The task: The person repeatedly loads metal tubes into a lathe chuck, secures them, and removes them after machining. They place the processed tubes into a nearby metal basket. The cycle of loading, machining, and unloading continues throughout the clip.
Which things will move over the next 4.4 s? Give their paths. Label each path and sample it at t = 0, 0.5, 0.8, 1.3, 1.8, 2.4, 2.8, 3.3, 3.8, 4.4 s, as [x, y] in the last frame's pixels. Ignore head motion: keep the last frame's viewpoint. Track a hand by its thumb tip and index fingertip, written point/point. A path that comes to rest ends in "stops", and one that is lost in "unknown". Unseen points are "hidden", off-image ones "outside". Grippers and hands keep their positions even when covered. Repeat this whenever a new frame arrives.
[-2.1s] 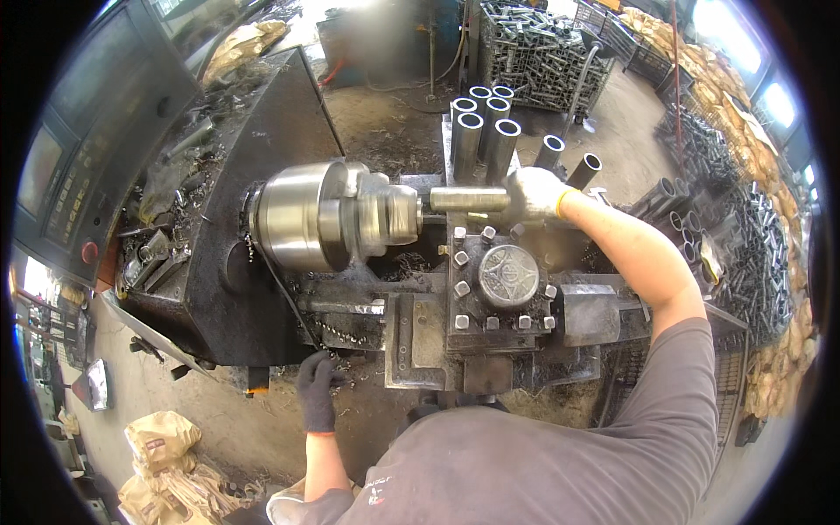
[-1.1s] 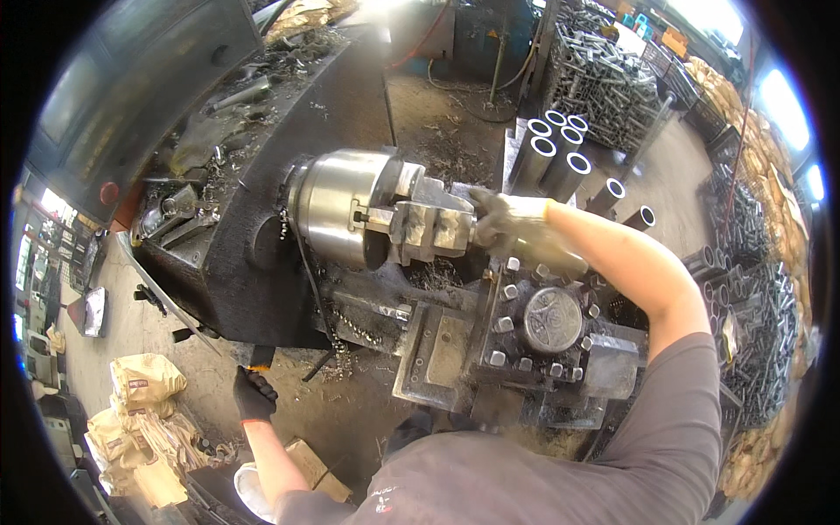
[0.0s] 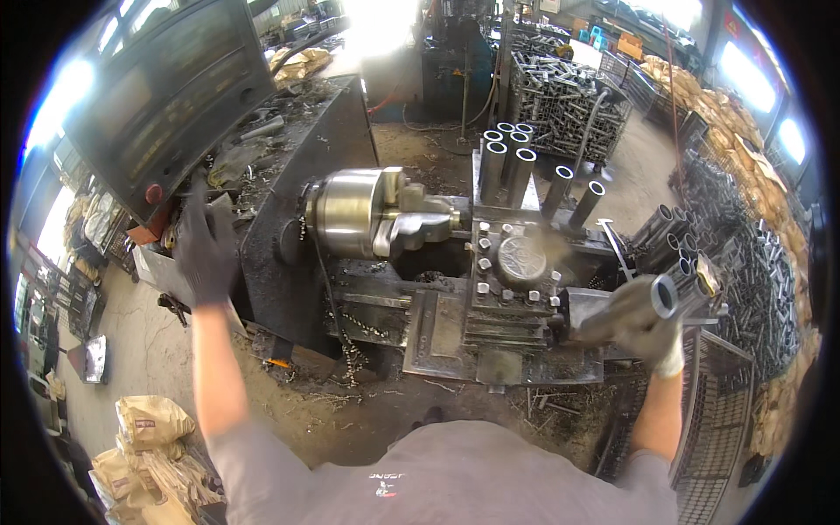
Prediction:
hollow steel tube: [630, 310] [506, 398] [387, 483] outside outside hidden hidden hidden hidden hidden
left hand: [220, 216]/[205, 193] outside outside outside outside outside outside unknown
right hand: [622, 324]/[623, 302] [498, 425]/[489, 400] [400, 493]/[375, 482] outside outside unknown

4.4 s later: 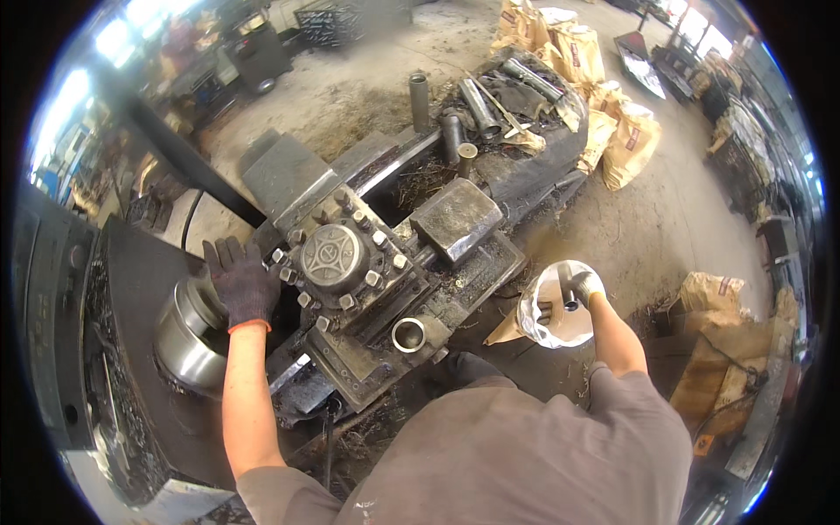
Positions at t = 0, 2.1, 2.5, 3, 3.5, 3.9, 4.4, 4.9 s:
hollow steel tube: [417, 336] [270, 262] [255, 264] [255, 264] [255, 264] hidden hidden hidden
left hand: [274, 266]/[249, 241] [292, 508]/[296, 493] [294, 503]/[299, 497] [178, 424]/[150, 418] [150, 338]/[118, 337] [454, 474]/[455, 476] [601, 476]/[600, 467] [681, 399]/[693, 397]
right hand: [568, 282]/[573, 283] [289, 259]/[272, 247] [321, 228]/[295, 234] [268, 181]/[253, 177] [409, 374]/[378, 383] [408, 439]/[397, 444] [422, 507]/[419, 505] [427, 505]/[424, 501]

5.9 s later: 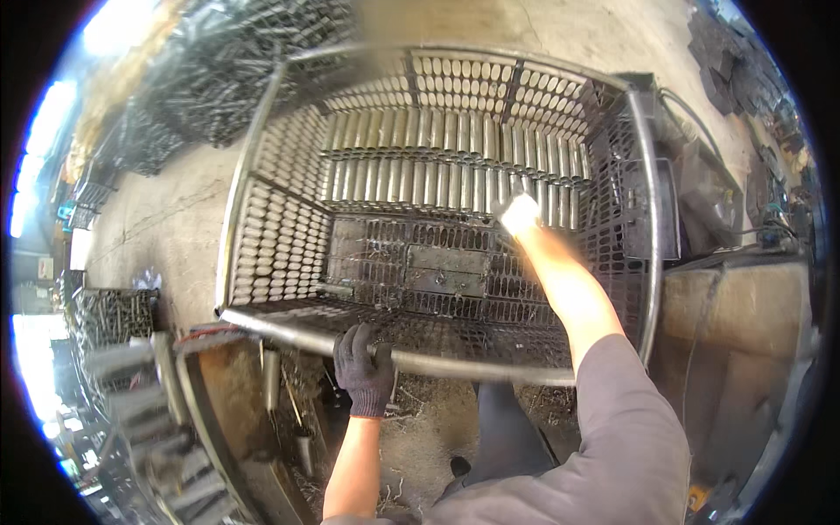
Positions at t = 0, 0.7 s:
machined steel tube: [516, 192] [500, 147]
left hand: [384, 345]/[367, 327] [380, 353]/[379, 348]
right hand: [496, 202]/[515, 195] [486, 161]/[496, 165]

